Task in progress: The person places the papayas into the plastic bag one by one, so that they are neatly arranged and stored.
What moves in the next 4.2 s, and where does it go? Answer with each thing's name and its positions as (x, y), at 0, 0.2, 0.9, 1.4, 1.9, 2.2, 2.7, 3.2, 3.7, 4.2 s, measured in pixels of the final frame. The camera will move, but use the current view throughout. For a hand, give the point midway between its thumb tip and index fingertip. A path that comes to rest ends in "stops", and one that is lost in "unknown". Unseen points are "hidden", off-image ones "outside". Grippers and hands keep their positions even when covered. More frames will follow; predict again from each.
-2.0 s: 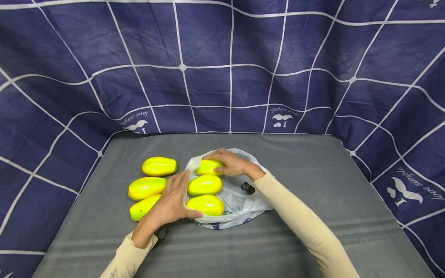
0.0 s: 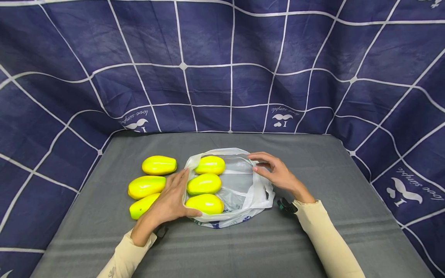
left hand: (191, 193) (190, 192) (191, 192) (188, 189) (170, 176) (155, 168) (155, 164) (157, 165) (159, 165) (156, 162)
right hand: (249, 165) (261, 164) (269, 173) (264, 178) stops

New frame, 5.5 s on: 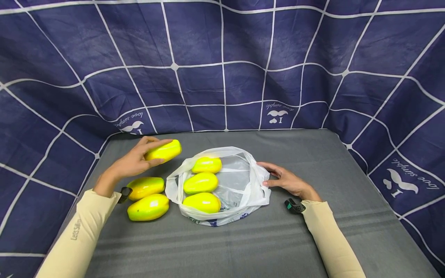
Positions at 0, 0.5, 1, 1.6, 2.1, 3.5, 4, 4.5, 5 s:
yellow-green papaya: (163, 151) (178, 152) (203, 157) (228, 179) (235, 187) (239, 199) stops
left hand: (163, 151) (178, 151) (203, 158) (231, 180) (238, 188) (242, 201) (242, 201) (242, 199) (229, 189)

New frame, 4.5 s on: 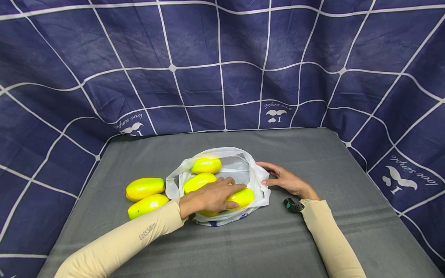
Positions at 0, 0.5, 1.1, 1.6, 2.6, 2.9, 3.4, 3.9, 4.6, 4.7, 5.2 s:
yellow-green papaya: (145, 188) (145, 188) (145, 188) (145, 188) (145, 187) (145, 187) (147, 186) (146, 183) (146, 173) (146, 171) (152, 161)
left hand: (240, 198) (227, 188) (175, 172) (151, 175) (145, 187) (146, 188) (147, 188) (145, 182) (144, 172) (144, 169) (149, 159)

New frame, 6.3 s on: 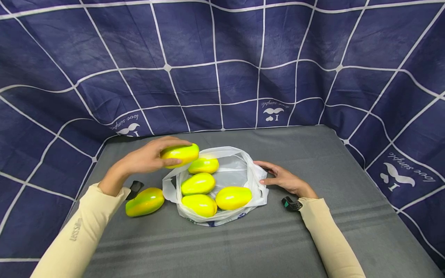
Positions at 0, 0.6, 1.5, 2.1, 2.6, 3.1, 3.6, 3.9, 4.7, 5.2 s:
yellow-green papaya: (180, 155) (199, 155) (221, 169) (231, 175) stops
left hand: (182, 154) (201, 155) (226, 168) (236, 175) (238, 176) (238, 177) (238, 177) (238, 177) (236, 176) (229, 168)

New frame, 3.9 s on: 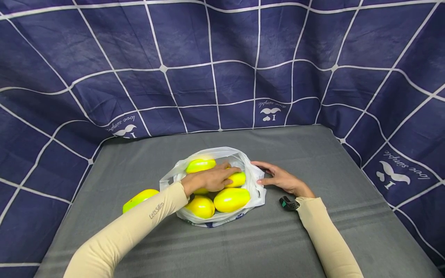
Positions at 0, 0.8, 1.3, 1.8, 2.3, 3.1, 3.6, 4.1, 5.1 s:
yellow-green papaya: (140, 200) (140, 200) (140, 200) (140, 200) (140, 200) (140, 200) (140, 200) (134, 208) (130, 201)
left hand: (235, 178) (233, 177) (227, 168) (205, 162) (162, 167) (145, 194) (145, 197) (146, 200) (141, 193)

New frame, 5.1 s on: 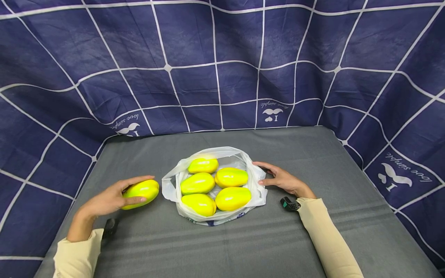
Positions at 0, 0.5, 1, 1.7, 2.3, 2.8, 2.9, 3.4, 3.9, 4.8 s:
yellow-green papaya: (140, 194) (149, 181) (172, 172) (201, 162) (218, 162) (220, 159) (219, 160) (221, 158) (229, 155) (236, 156)
left hand: (145, 190) (152, 179) (170, 171) (205, 161) (226, 161) (227, 158) (226, 159) (228, 155) (236, 153) (238, 158)

